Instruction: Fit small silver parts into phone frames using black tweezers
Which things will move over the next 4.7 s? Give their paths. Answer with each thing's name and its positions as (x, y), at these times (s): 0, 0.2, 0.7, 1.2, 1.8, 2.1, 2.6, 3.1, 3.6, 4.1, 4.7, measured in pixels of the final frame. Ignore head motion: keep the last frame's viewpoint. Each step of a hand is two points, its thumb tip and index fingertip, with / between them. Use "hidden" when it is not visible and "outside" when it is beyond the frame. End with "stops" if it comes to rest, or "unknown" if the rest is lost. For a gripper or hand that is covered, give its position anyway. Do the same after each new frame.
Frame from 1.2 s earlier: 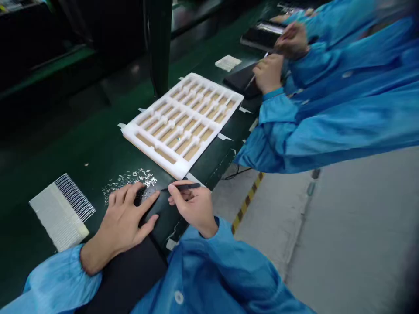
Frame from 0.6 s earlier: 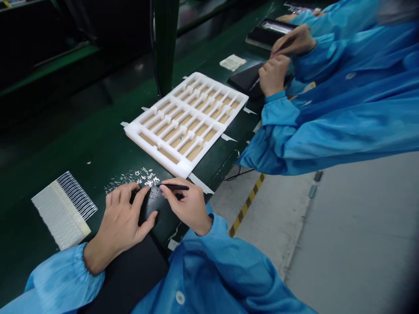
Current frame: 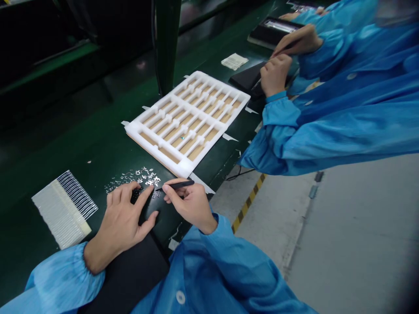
black tweezers: (177, 185) (176, 184) (176, 187) (174, 187) (174, 182) (170, 182) (171, 184) (166, 184) (170, 184) (167, 182) (163, 181)
left hand: (153, 209)/(151, 187) (152, 209)/(153, 190) (153, 209)/(154, 189) (153, 208)/(148, 186) (147, 205)/(137, 183) (147, 207)/(145, 189) (150, 207)/(148, 189) (149, 206)/(144, 188) (149, 206)/(140, 185) stops
right hand: (163, 185)/(163, 188) (161, 185)/(161, 187) (164, 186)/(163, 184) (163, 187)/(160, 185) (157, 184)/(157, 184) (154, 183)/(155, 185) (156, 184)/(156, 184) (154, 184)/(151, 182) (158, 184)/(155, 182) (155, 181)/(154, 182) (152, 183)/(151, 183)

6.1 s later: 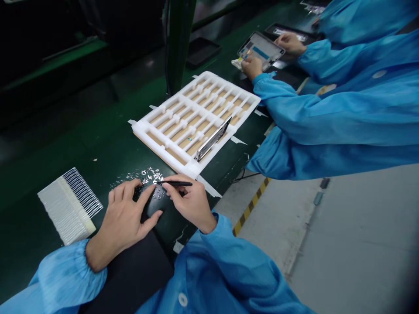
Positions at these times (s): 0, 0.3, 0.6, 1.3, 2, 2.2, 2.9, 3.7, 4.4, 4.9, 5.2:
left hand: (157, 208)/(152, 187) (157, 208)/(146, 183) (157, 207)/(146, 183) (156, 208)/(151, 186) (157, 207)/(151, 183) (156, 207)/(145, 180) (156, 206)/(149, 183) (158, 206)/(154, 183) (158, 205)/(147, 185) (157, 205)/(146, 184) (157, 205)/(150, 183)

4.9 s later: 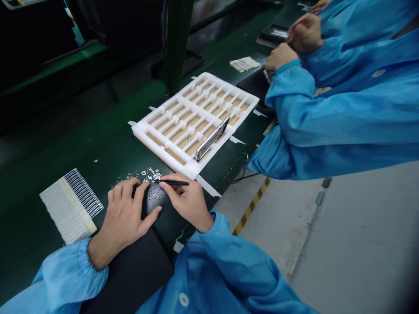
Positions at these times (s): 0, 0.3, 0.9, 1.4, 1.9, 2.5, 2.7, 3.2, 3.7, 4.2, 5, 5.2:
black tweezers: (173, 182) (173, 183) (178, 179) (187, 184) (193, 183) (192, 188) (190, 192) (189, 193) (189, 211) (165, 218) stops
silver phone frame with blue strips: (212, 139) (212, 139) (212, 139) (212, 139) (217, 131) (160, 204) (148, 240) (146, 243) (140, 249) stops
left hand: (157, 205)/(146, 184) (157, 205)/(150, 183) (157, 202)/(152, 179) (182, 223)/(182, 204) (214, 129)/(219, 118) (143, 213)/(160, 196) (127, 251)/(145, 233) (127, 250)/(146, 229) (135, 229)/(149, 221) (136, 230)/(148, 223) (140, 229)/(148, 226) (140, 228)/(148, 225)
right hand: (162, 182)/(158, 180) (162, 183)/(159, 182) (165, 179)/(163, 178) (175, 184)/(172, 183) (178, 185)/(176, 187) (178, 188)/(175, 189) (177, 192)/(176, 193) (174, 193)/(175, 192) (173, 212)/(170, 213) (150, 226)/(150, 227) (152, 225)/(151, 225) (152, 224)/(152, 224)

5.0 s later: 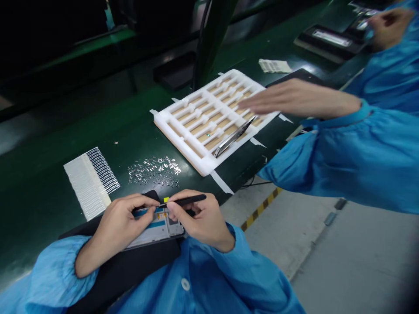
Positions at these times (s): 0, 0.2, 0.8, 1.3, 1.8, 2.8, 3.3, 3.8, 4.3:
black tweezers: (183, 201) (184, 201) (184, 208) (183, 211) (182, 218) (175, 226) stops
silver phone frame with blue strips: (152, 227) (152, 226) (152, 226) (152, 227) (150, 228) (144, 229) stops
left hand: (154, 208)/(160, 207) (154, 208)/(161, 206) (153, 207)/(160, 206) (152, 207)/(159, 205) (148, 210)/(156, 201) (147, 210)/(151, 209) stops
right hand: (168, 205)/(167, 205) (168, 204)/(167, 204) (169, 208)/(164, 207) (169, 211)/(163, 208) (169, 215)/(161, 212) (164, 223)/(152, 217) (165, 224)/(154, 217) (164, 225)/(154, 218) (165, 223)/(157, 217)

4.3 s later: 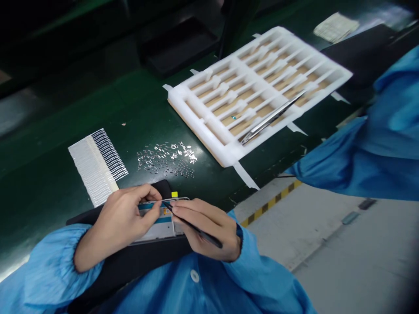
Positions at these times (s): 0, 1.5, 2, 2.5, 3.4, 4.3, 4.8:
black tweezers: (194, 227) (201, 218) (198, 218) (196, 196) (202, 202) (203, 201) (209, 210)
left hand: (158, 203)/(160, 202) (158, 203)/(167, 199) (158, 203)/(169, 200) (157, 201)/(165, 201) (159, 201)/(165, 199) (159, 200)/(166, 199) (159, 200)/(170, 198)
right hand: (178, 218)/(171, 213) (183, 213)/(176, 208) (181, 214)/(174, 212) (178, 198)/(178, 201) (186, 201)/(180, 200) (186, 199)/(181, 198) (189, 206)/(182, 203)

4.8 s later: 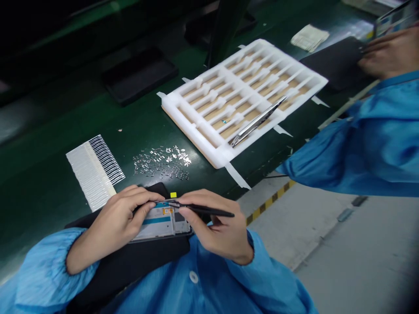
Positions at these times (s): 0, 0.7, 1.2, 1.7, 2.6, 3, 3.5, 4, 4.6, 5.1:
black tweezers: (200, 209) (219, 190) (217, 182) (212, 188) (192, 201) (194, 204) (191, 216) (183, 216) (210, 205) (186, 241)
left hand: (154, 202)/(165, 200) (155, 202)/(165, 200) (156, 204)/(166, 200) (156, 203)/(166, 198) (158, 204)/(165, 202) (158, 203)/(164, 204) (158, 202)/(164, 200) (139, 201)/(139, 196) (114, 185)/(113, 186) (137, 217)/(140, 219)
right hand: (182, 206)/(176, 203) (198, 187)/(196, 191) (199, 180)/(199, 184) (197, 188)/(195, 188) (178, 202)/(173, 203) (178, 204)/(173, 204) (177, 212)/(167, 208) (171, 212)/(162, 210) (192, 202)/(185, 199) (161, 225)/(154, 220)

